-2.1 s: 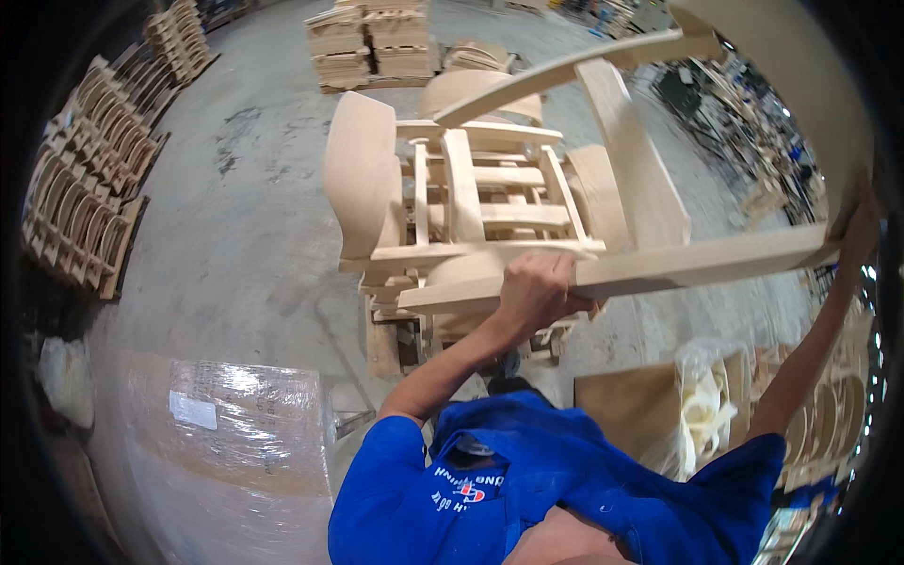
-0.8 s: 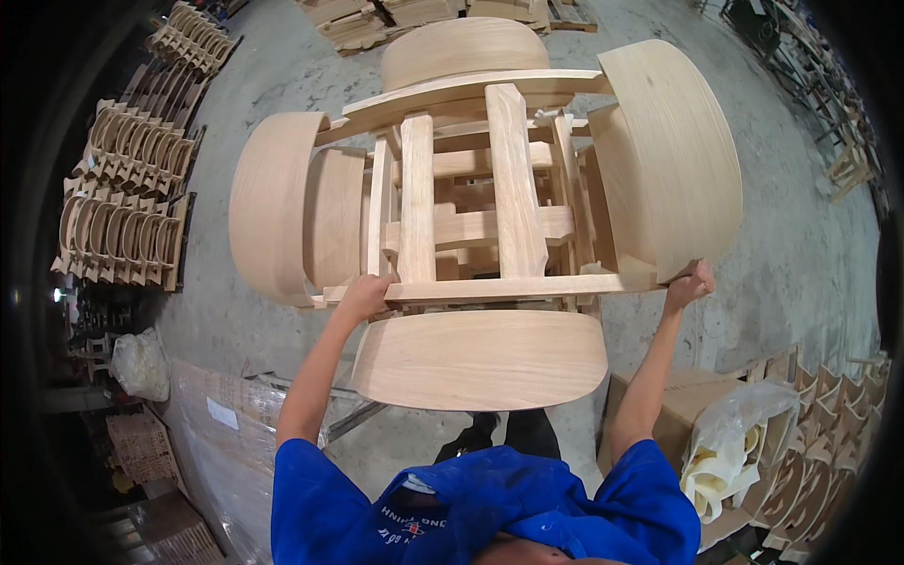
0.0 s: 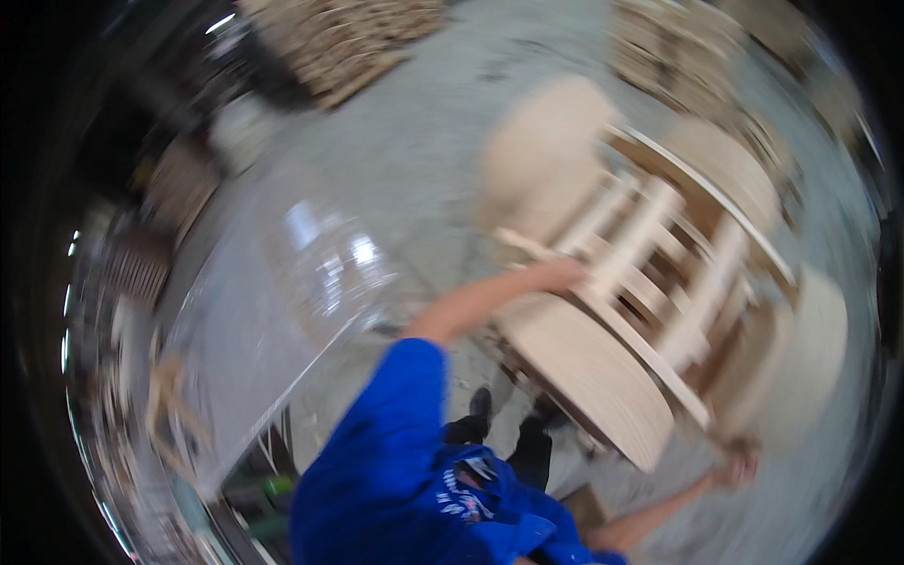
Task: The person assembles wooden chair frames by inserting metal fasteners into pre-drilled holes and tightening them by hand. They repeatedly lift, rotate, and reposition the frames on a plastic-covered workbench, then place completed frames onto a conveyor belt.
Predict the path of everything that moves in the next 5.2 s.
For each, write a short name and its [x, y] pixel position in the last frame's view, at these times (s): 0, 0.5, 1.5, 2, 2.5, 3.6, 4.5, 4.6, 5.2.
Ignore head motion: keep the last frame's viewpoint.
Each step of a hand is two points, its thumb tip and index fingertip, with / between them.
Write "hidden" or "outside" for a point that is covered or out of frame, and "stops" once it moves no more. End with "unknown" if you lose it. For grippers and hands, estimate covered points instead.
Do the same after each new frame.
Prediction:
wooden chair back frame: hidden outside outside outside outside [211, 444] [221, 334] [219, 334] [179, 341]
wooden chair front frame with handwriting: [177, 410] [177, 410] [177, 410] [177, 410] [177, 410] [177, 410] [177, 410] [177, 410] [126, 374]
left hand: [569, 290]/[572, 285] [307, 462]/[304, 455] outside outside unknown
right hand: [745, 454]/[757, 451] [410, 378]/[400, 376] [205, 542]/[201, 539] [184, 532]/[192, 536] unknown

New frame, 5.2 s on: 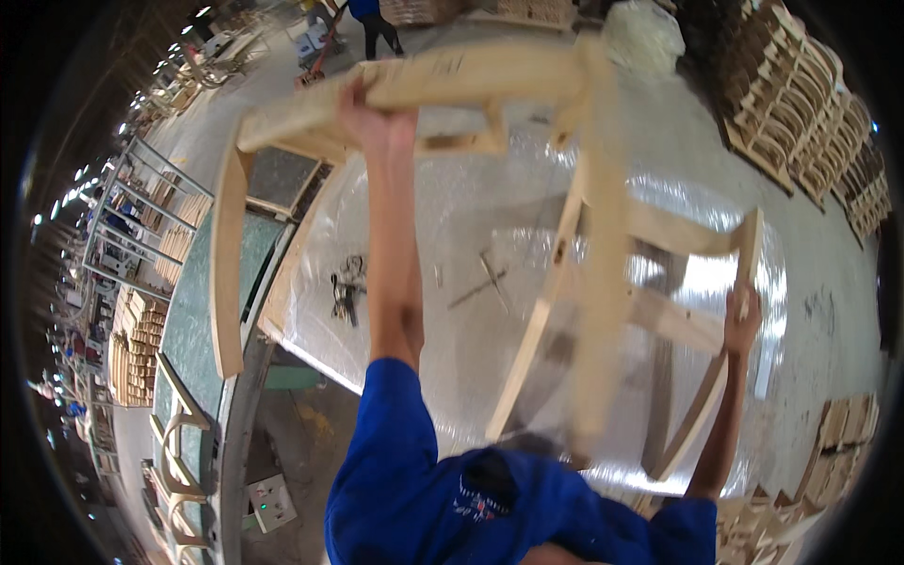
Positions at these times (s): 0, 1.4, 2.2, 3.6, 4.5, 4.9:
wooden chair back frame: [657, 308] [620, 315] stops
wooden chair front frame with handwriting: [410, 113] [653, 236] [656, 245] [648, 200] stops
bent metal hex wrench: [493, 280] [493, 280] [493, 280] [539, 270] [684, 309] [702, 288]
slim metal hex wrench: [475, 291] [475, 291] [475, 291] [551, 316] [773, 356] [778, 334]
left hand: [357, 82]/[374, 63] [581, 222]/[550, 209] [549, 199]/[541, 191] [538, 299]/[538, 292] [681, 315]/[682, 315] [703, 290]/[705, 287]
right hand: [732, 294]/[747, 279] [795, 291]/[794, 284] [786, 301]/[793, 295] [700, 320]/[704, 308] [783, 363]/[785, 357] [778, 342]/[783, 337]

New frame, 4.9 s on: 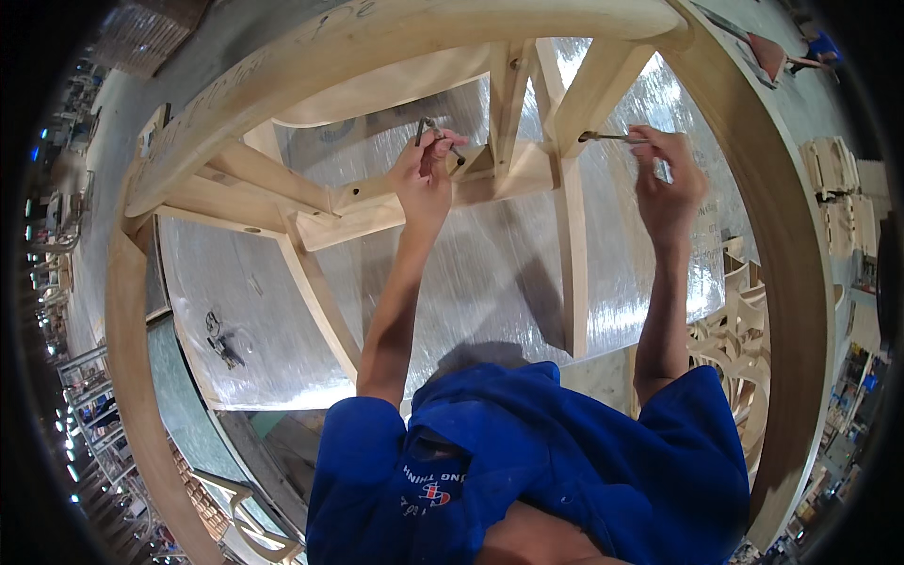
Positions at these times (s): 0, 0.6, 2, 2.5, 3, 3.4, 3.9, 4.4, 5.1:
bent metal hex wrench: [438, 138] [452, 135] [467, 128] [468, 130] [462, 135] [469, 138] [470, 132] [462, 131] [441, 130]
left hand: [445, 139]/[448, 133] [467, 137]/[458, 131] [481, 137]/[469, 123] [474, 128]/[473, 118] [481, 129]/[470, 119] [479, 130]/[470, 119] [473, 128]/[468, 123] [469, 135]/[465, 128] [439, 113]/[441, 109]
right hand: [634, 143]/[637, 135] [605, 146]/[612, 133] [618, 134]/[626, 128] [619, 138]/[619, 123] [617, 138]/[618, 121] [618, 138]/[619, 119] [611, 143]/[615, 126] [610, 147]/[617, 135] [602, 128]/[617, 139]

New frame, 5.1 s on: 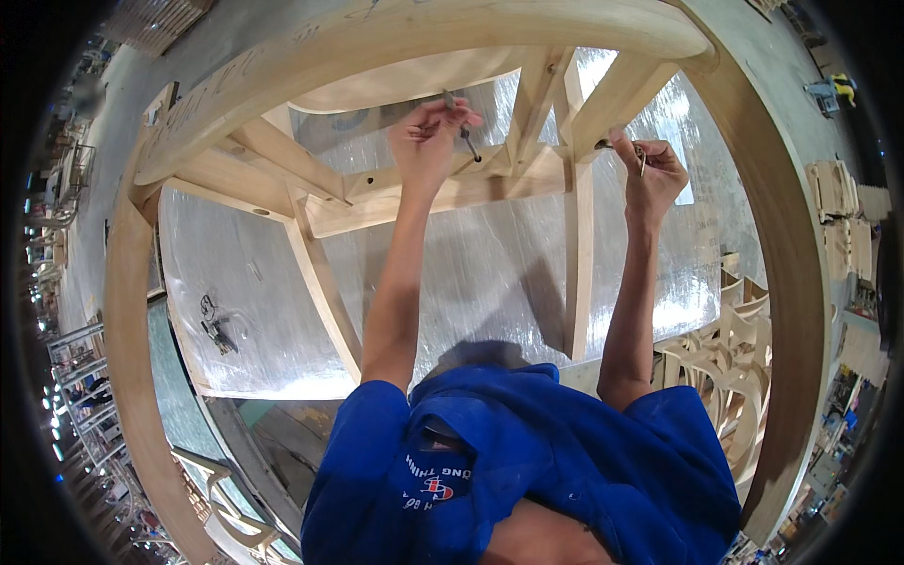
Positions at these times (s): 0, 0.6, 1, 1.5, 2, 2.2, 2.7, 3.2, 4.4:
bent metal hex wrench: [462, 127] [469, 137] [332, 154] [341, 157] [349, 158] [346, 163] [347, 164] [346, 163] [350, 170]
left hand: [464, 110]/[466, 106] [474, 128]/[467, 126] [341, 143]/[331, 148] [345, 158]/[349, 154] [354, 154]/[342, 151] [351, 160]/[344, 160] [350, 159]/[347, 156] [343, 159]/[351, 152] [385, 159]/[335, 153]
right hand: [620, 138]/[633, 149] [621, 149]/[628, 136] [623, 149]/[630, 133] [632, 150]/[636, 132] [622, 146]/[634, 134] [623, 146]/[632, 138] [622, 151]/[639, 136] [629, 149]/[634, 136] [673, 152]/[657, 141]

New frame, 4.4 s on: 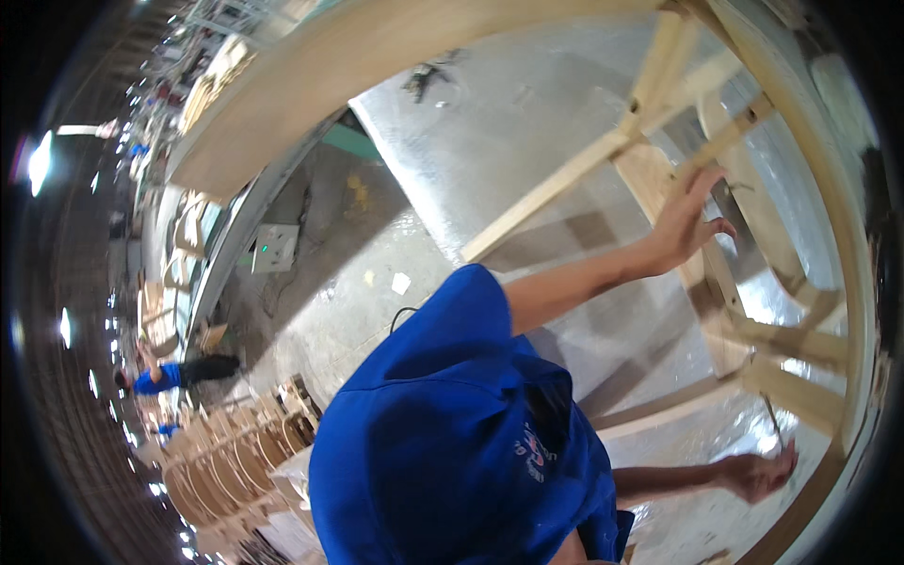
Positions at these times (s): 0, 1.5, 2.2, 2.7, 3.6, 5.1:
bent metal hex wrench: [723, 205] [622, 100] [659, 124] [658, 123] [630, 110] [630, 99]
slim metal hex wrench: [774, 424] [750, 321] [748, 321] [751, 320] [754, 317] hidden
left hand: [738, 236]/[736, 190] [638, 99]/[641, 87] [651, 122]/[654, 103] [648, 110]/[650, 97] [643, 103]/[650, 95] [647, 100]/[641, 85]
right hand: [779, 455]/[781, 440] [771, 318]/[771, 323] [767, 321]/[772, 325] [766, 311]/[773, 315] [790, 326]/[786, 334] [661, 437]/[665, 432]

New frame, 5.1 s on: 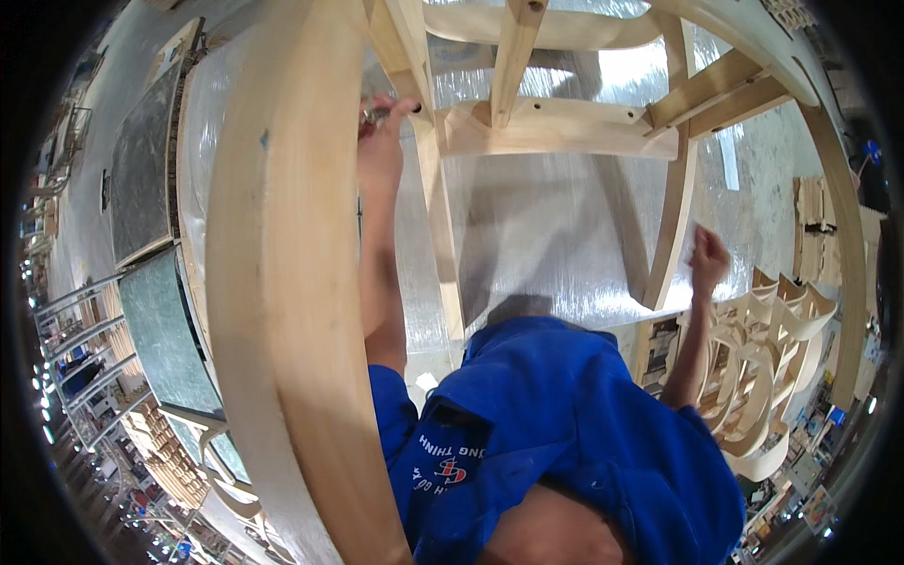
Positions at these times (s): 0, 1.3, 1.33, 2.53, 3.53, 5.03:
wooden chair front frame with handwriting: [530, 42] [341, 196] [315, 194] [246, 209] stops
bent metal hex wrench: [379, 116] [358, 220] stops
small metal pin: [312, 211] [312, 211] [312, 211] [312, 211] [560, 107] [603, 101]
left hand: [396, 103]/[378, 101] [207, 317]/[202, 299] [187, 306]/[181, 295] [168, 286]/[157, 289] [607, 113]/[603, 100] [626, 124]/[608, 99]
right hand: [695, 226]/[691, 220] [722, 264]/[704, 221] [684, 257]/[664, 212] [293, 297]/[294, 298] [619, 110]/[619, 107] [626, 116]/[620, 98]

